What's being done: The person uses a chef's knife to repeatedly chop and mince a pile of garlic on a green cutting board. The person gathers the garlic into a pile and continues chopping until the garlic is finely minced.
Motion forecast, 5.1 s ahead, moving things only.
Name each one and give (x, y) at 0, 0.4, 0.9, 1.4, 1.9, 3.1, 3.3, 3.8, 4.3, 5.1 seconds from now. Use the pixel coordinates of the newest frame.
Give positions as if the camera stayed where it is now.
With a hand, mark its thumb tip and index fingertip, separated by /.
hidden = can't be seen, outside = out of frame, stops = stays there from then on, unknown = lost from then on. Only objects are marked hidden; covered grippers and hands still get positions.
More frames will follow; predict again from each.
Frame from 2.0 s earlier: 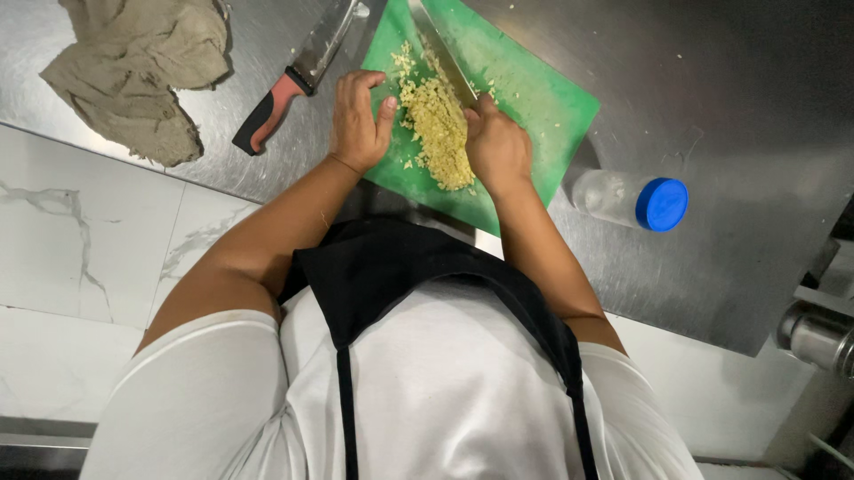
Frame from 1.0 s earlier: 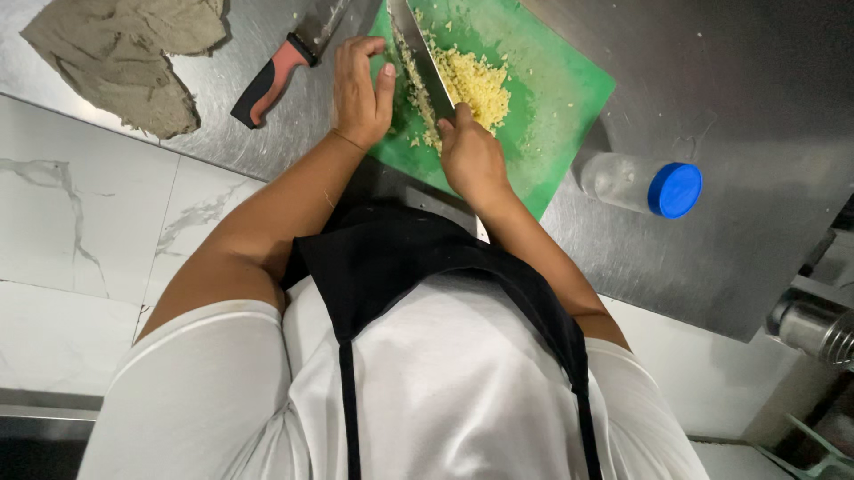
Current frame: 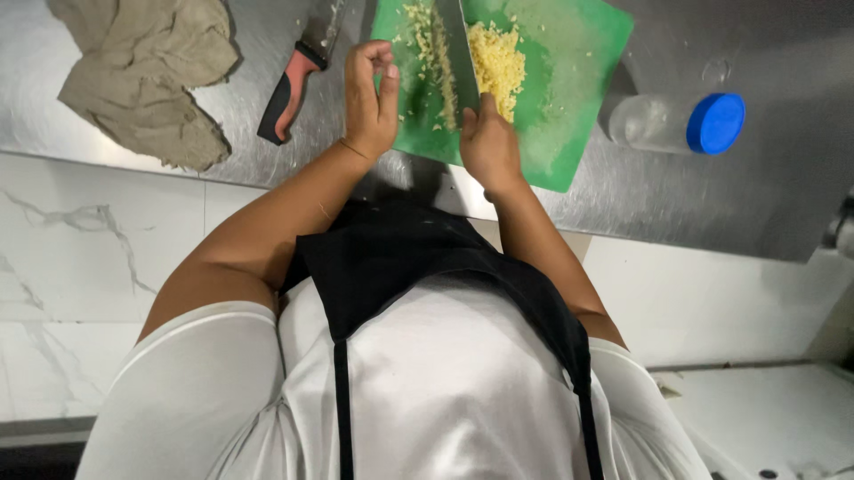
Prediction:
large steel chef's knife: (460, 60) (463, 63) (445, 52) (464, 51) (464, 44) (491, 45) (463, 47) (438, 54) (463, 40) (468, 36)
pile of minced garlic: (486, 69) (459, 75) (452, 65) (447, 71) (446, 71) (443, 75) (437, 71) (437, 67) (437, 73) (434, 78)
left hand: (391, 70)/(387, 47) (401, 90)/(395, 68) (383, 76)/(375, 54) (378, 65)/(370, 46) stops
right hand: (469, 110)/(483, 97) (470, 114)/(483, 110) (461, 115)/(472, 108) (481, 104)/(491, 86) (484, 105)/(492, 96) (505, 106)/(514, 91) (488, 107)/(493, 95) (467, 107)/(474, 100) (488, 106)/(496, 90) (496, 87)/(507, 80)

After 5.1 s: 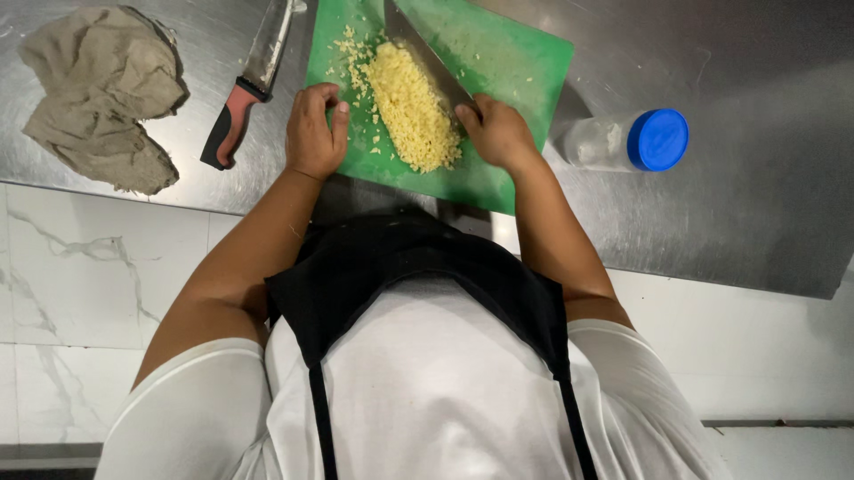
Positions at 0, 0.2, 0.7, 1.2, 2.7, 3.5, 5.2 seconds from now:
large steel chef's knife: (432, 67) (418, 85) (396, 95) (476, 85) (521, 126) (446, 66) (478, 110)
pile of minced garlic: (411, 107) (399, 106) (394, 99) (403, 97) (403, 97) (416, 88) (415, 96)
white bowl with gold pattern: hidden hidden hidden hidden outside (292, 71) (282, 33)
left hand: (343, 105)/(335, 88) (344, 104)/(335, 89) (344, 103)/(334, 87) (344, 98)/(338, 88) outside (287, 131)/(289, 120) (214, 48)/(216, 28)
right hand: (464, 111)/(477, 103) (454, 140)/(463, 123) (434, 146)/(438, 138) (482, 136)/(494, 117) (508, 174)/(516, 163) (464, 120)/(469, 103) (526, 144)/(519, 128)

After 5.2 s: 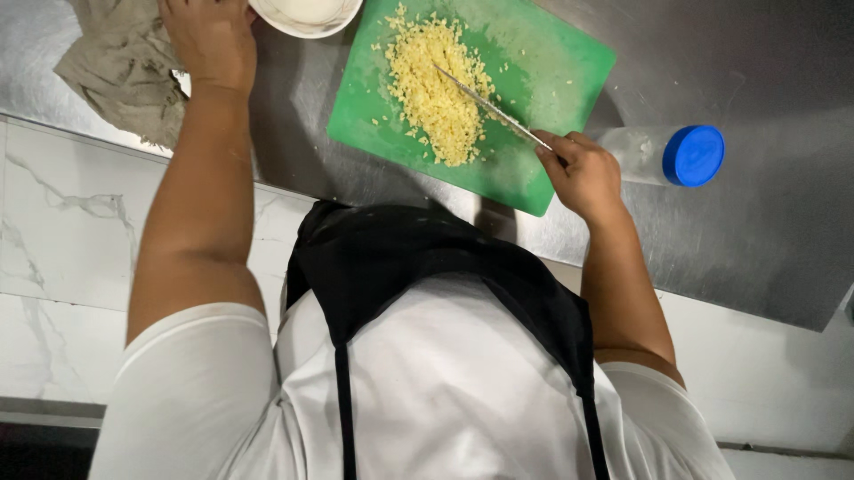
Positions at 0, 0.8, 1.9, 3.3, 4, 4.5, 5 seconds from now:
large steel chef's knife: (496, 111) (485, 118) (465, 73) (446, 72) (444, 72) (435, 87) (429, 80)
pile of minced garlic: (435, 88) (450, 69) (437, 72) stops
white bowl with gold pattern: (306, 4) (283, 63) (279, 53) stops
left hand: (233, 9)/outside (244, 120)/(262, 97) (370, 156)/(367, 127) (386, 161)/(376, 107) (387, 160)/(377, 110) (375, 153)/(354, 99) (375, 153)/(356, 102)
right hand: (539, 151)/(534, 134) (530, 141)/(528, 129) (487, 126)/(498, 119) (463, 120)/(475, 111) (461, 122)/(474, 113) (465, 140)/(475, 129) (444, 125)/(456, 113)

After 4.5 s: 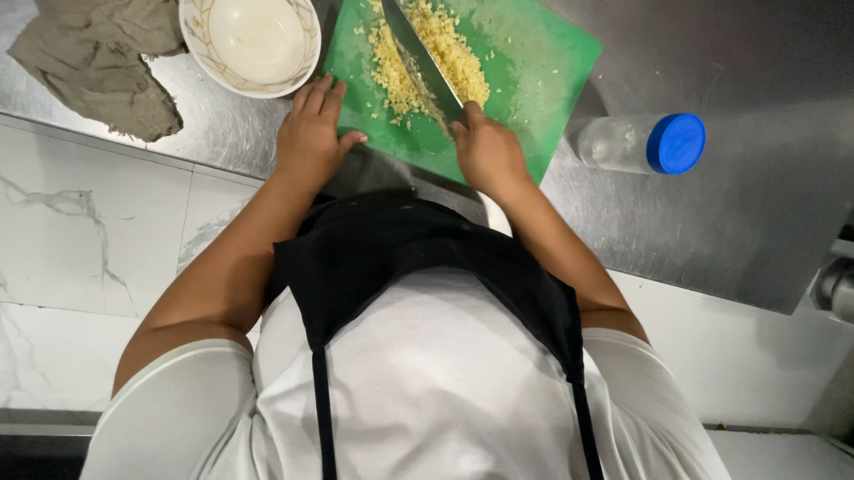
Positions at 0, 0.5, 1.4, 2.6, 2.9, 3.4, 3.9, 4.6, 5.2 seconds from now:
large steel chef's knife: (426, 69) (419, 62) (422, 59) (529, 91) (473, 54) (428, 48) (411, 51) (474, 4) (430, 71)
pile of minced garlic: (426, 61) (426, 59) (421, 57) (428, 63) (418, 57) (412, 60) (416, 58) (417, 62) (407, 71)
right hand: (457, 125)/(468, 114) (435, 110)/(448, 97) (447, 112)/(459, 100) (526, 129)/(526, 123) (480, 103)/(491, 87) (450, 106)/(458, 90) (436, 112)/(445, 102) (502, 12)/(524, 16) (469, 107)/(477, 100)

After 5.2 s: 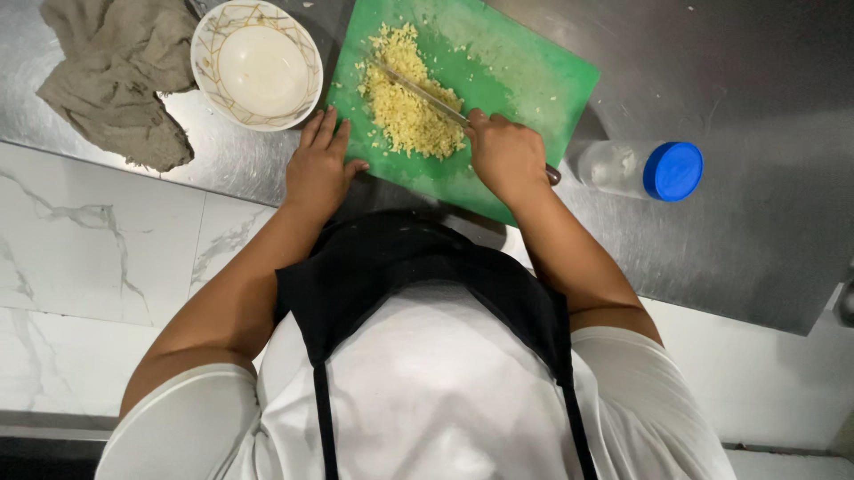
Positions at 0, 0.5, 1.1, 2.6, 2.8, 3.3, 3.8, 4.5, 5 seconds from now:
large steel chef's knife: (430, 99) (420, 89) (456, 75) (417, 67) (424, 67) (418, 73) (361, 84) (455, 67) (429, 69)
pile of minced garlic: (408, 99) (407, 98) (409, 97) (407, 97) (407, 98) (408, 98) (428, 87) stops
left hand: (363, 168)/(346, 124) (366, 166)/(348, 121) (366, 170)/(349, 127) (367, 172)/(350, 129) (369, 171)/(351, 129) (369, 172)/(351, 128) (366, 169)/(337, 148) (365, 169)/(341, 157) (365, 165)/(350, 157)
right hand: (468, 133)/(476, 126) (453, 136)/(463, 132) (478, 130)/(489, 123) (442, 124)/(453, 114) (447, 122)/(459, 113) (441, 129)/(452, 120) (387, 129)/(400, 110) (467, 130)/(481, 112) (448, 131)/(461, 122)

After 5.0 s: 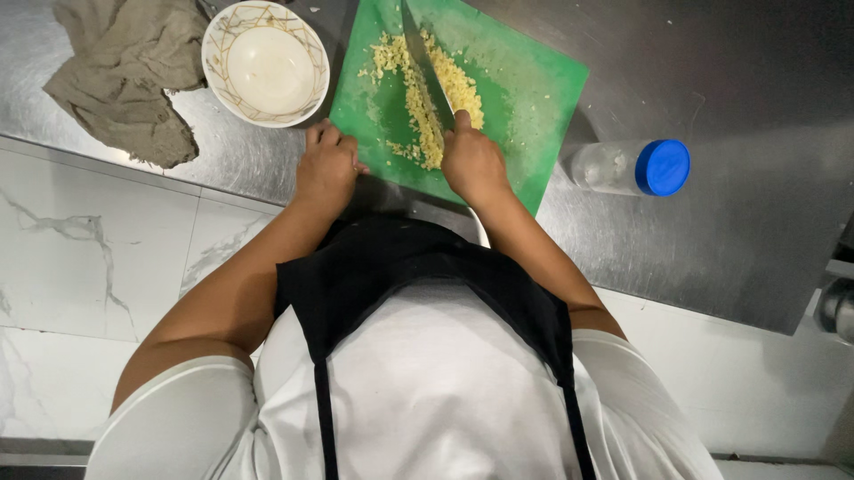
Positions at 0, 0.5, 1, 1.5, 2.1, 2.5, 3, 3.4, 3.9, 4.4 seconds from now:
large steel chef's knife: (430, 75) (440, 74) (449, 73) (432, 77) (414, 83) (422, 79) (436, 78) (460, 91) (509, 187) (472, 114)
right hand: (448, 135)/(460, 127) (461, 131)/(473, 119) (468, 132)/(480, 122) (450, 135)/(461, 126) (437, 139)/(450, 127) (445, 138)/(457, 125) (457, 137)/(468, 126) (484, 142)/(488, 123) (535, 221)/(535, 195) (519, 138)/(520, 128)

